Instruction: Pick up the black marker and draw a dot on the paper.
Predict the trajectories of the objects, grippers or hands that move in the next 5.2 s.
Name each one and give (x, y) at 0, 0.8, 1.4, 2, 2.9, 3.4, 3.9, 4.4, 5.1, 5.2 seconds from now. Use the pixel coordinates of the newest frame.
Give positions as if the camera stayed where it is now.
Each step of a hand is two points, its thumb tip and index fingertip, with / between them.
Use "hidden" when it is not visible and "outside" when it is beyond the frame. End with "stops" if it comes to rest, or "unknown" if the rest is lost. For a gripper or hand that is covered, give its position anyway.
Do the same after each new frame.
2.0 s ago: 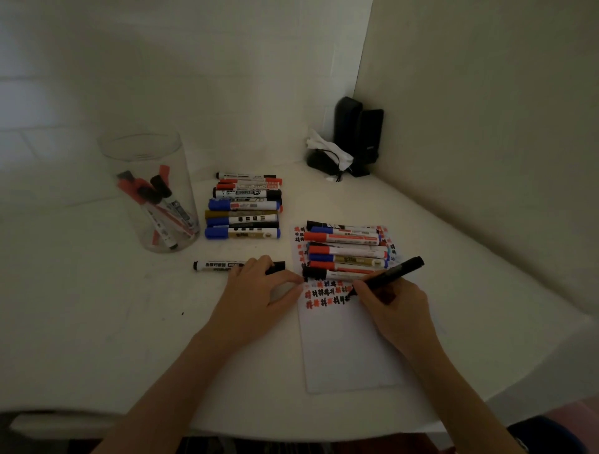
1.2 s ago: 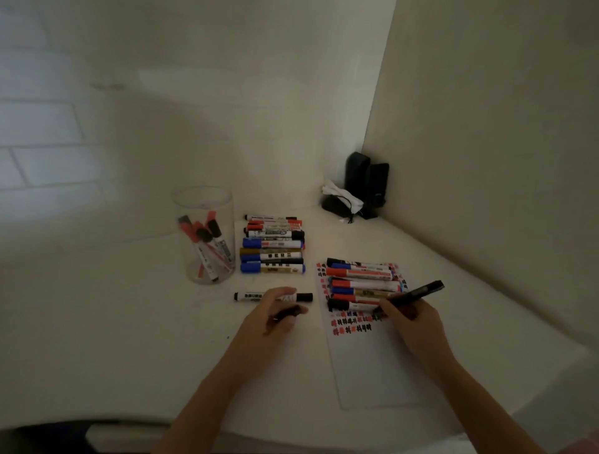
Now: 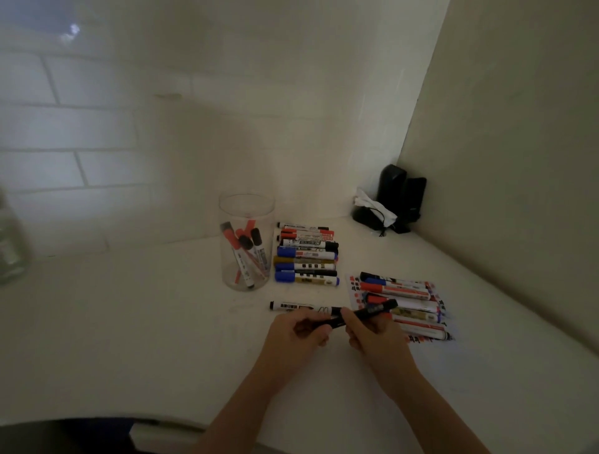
all-black marker: (351, 317) (278, 289) (252, 190) (264, 243) stops
white marker with black cap: (305, 309) (305, 309) (305, 309) (305, 307) (393, 318) (404, 316) (461, 317) (458, 327) (462, 323) (457, 323)
left hand: (327, 326)/(331, 315) (250, 281)/(244, 267) (240, 163)/(228, 152) (254, 191)/(252, 200) (377, 324)/(369, 308) (380, 325)/(383, 319) (376, 338)/(369, 315) (372, 327)/(366, 323) (370, 324)/(360, 322) (368, 325)/(361, 322)
right hand: (343, 308)/(344, 317) (297, 306)/(295, 303) (319, 281)/(318, 282) (319, 305)/(315, 286) (380, 308)/(373, 320) (385, 313)/(378, 325) (447, 307)/(431, 313) (426, 323)/(425, 332) (426, 327)/(432, 324) (424, 328)/(429, 324)

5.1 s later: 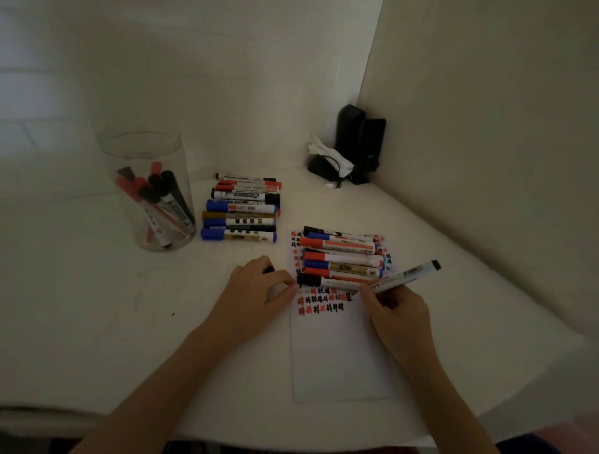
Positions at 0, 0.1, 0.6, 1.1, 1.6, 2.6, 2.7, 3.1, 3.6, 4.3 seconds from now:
white marker with black cap: (401, 278) (395, 278) (397, 278) (394, 279) (398, 277) (318, 261) (315, 262) (302, 264) (282, 262) (162, 261)
left hand: (298, 283)/(294, 281) (297, 284)/(294, 281) (298, 283)/(295, 282) (296, 283)/(294, 279) (295, 281)/(295, 277) (253, 280)/(255, 270) (253, 280)/(255, 268) (252, 278)/(257, 267) (245, 274)/(253, 262) (143, 226)/(129, 206)
right hand: (362, 284)/(370, 280) (360, 285)/(365, 280) (360, 285)/(367, 277) (358, 286)/(366, 282) (364, 284)/(368, 282) (290, 254)/(281, 266) (286, 255)/(277, 266) (278, 258)/(276, 269) (262, 256)/(264, 268) (163, 269)/(172, 262)

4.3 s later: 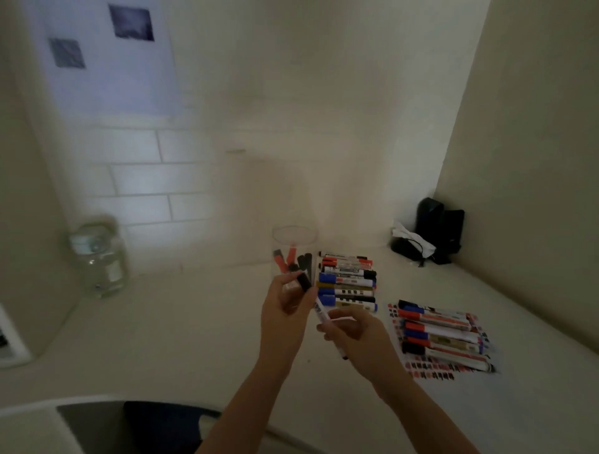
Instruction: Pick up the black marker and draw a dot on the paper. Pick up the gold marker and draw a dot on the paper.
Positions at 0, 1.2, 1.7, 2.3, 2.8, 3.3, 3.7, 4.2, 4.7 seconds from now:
gold-and-white marker with blue cap: (348, 303) (347, 305) (383, 302) (448, 336) (461, 346) (504, 347) (500, 356) stops
left hand: (311, 291)/(306, 278) (338, 315)/(341, 307) (325, 322)/(329, 317) (428, 337)/(428, 317) (454, 355)/(453, 345) (430, 388)/(413, 345) (429, 391)/(409, 346) stops
right hand: (322, 321)/(326, 317) (352, 307)/(353, 293) (384, 292)/(389, 300) (429, 322)/(429, 345) (450, 334)/(440, 344) (476, 340)/(468, 340) (468, 355)/(473, 364) stops

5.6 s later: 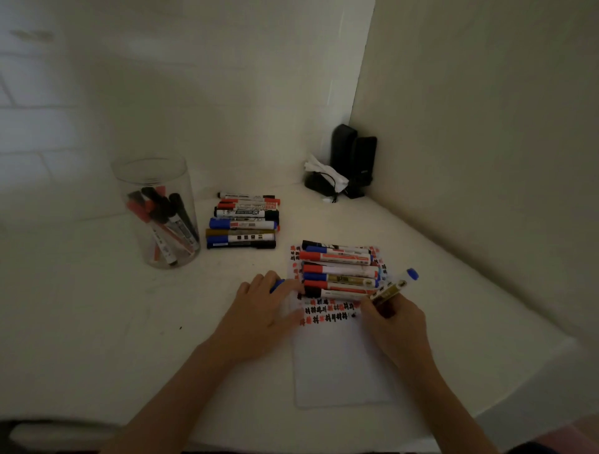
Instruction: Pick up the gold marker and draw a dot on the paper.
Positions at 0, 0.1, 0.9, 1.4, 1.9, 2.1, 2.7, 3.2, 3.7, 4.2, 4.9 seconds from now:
gold-and-white marker with blue cap: (389, 291) (401, 288) (310, 295) (286, 290) (291, 317) (309, 317) (333, 261) (322, 260) (327, 241) (318, 242) (318, 242)
bunch of red, blue and black markers: (340, 271) (340, 271) (340, 271) (340, 271) (340, 271) (340, 271) (335, 274) (329, 271) (333, 250) (319, 250) (319, 250)
left hand: (303, 306)/(303, 288) (282, 286)/(288, 273) (282, 307)/(283, 291) (274, 301)/(278, 286) (276, 311)/(279, 295) (297, 303)/(296, 275) (299, 325)/(290, 289) (287, 326)/(286, 296) (279, 329)/(281, 298) (282, 336)/(278, 291) (222, 256)/(234, 234)
right hand: (363, 294)/(365, 300) (373, 287)/(371, 298) (313, 283)/(307, 295) (286, 283)/(290, 301) (322, 297)/(318, 302) (325, 307)/(322, 318) (339, 258)/(343, 245) (317, 291)/(311, 266) (325, 270)/(322, 244) (324, 318)/(324, 294) (303, 277)/(299, 267)

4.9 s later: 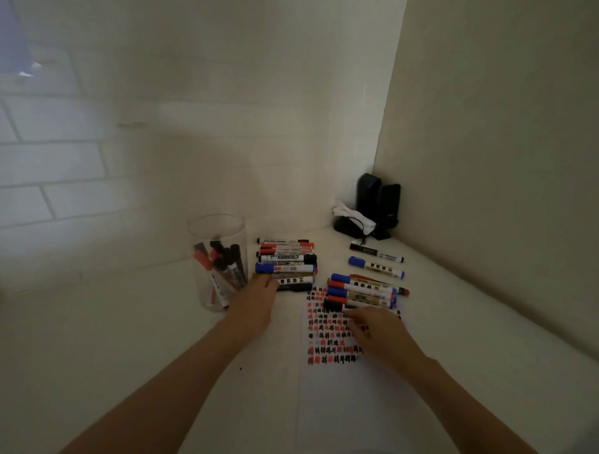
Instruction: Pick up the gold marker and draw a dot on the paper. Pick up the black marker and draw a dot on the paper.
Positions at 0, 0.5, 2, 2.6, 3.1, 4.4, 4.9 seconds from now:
slim black marker: (284, 287) (311, 298) (402, 329) (400, 333) (392, 332) (393, 332) (408, 328)
left hand: (270, 299)/(279, 277) (304, 307)/(306, 306) (327, 345)/(327, 336) (325, 347)/(325, 335) (331, 353)/(327, 340) (335, 361)/(328, 346) (319, 330)/(325, 326)
right hand: (347, 318)/(342, 308) (339, 327)/(332, 294) (376, 327)/(374, 340) (371, 338)/(373, 341) (366, 339)/(369, 339) (368, 340)/(371, 341) (379, 330)/(381, 327)

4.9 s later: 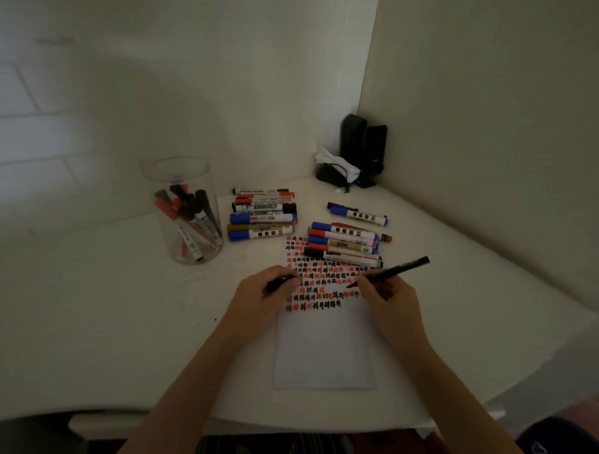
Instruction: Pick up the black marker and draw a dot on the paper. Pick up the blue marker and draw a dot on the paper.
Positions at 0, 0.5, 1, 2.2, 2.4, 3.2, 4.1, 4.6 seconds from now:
slim black marker: (389, 272) (352, 270) (318, 273) (215, 238) (145, 133) (203, 200) stops
white marker with blue cap: (261, 232) (261, 232) (261, 232) (261, 232) (261, 232) (260, 233) (310, 261) (333, 264)
left hand: (297, 278)/(304, 273) (283, 275)/(287, 273) (284, 273)/(289, 271) (191, 211)/(172, 190) (113, 103)/(79, 85) (253, 260)/(255, 268) (263, 259)/(254, 245) (304, 273)/(306, 256)
right hand: (359, 275)/(362, 272) (333, 259)/(325, 263) (301, 264)/(301, 274) (228, 254)/(228, 254) (260, 231)/(258, 234) (281, 236)/(270, 217) (306, 256)/(309, 256) (312, 254)/(310, 280)

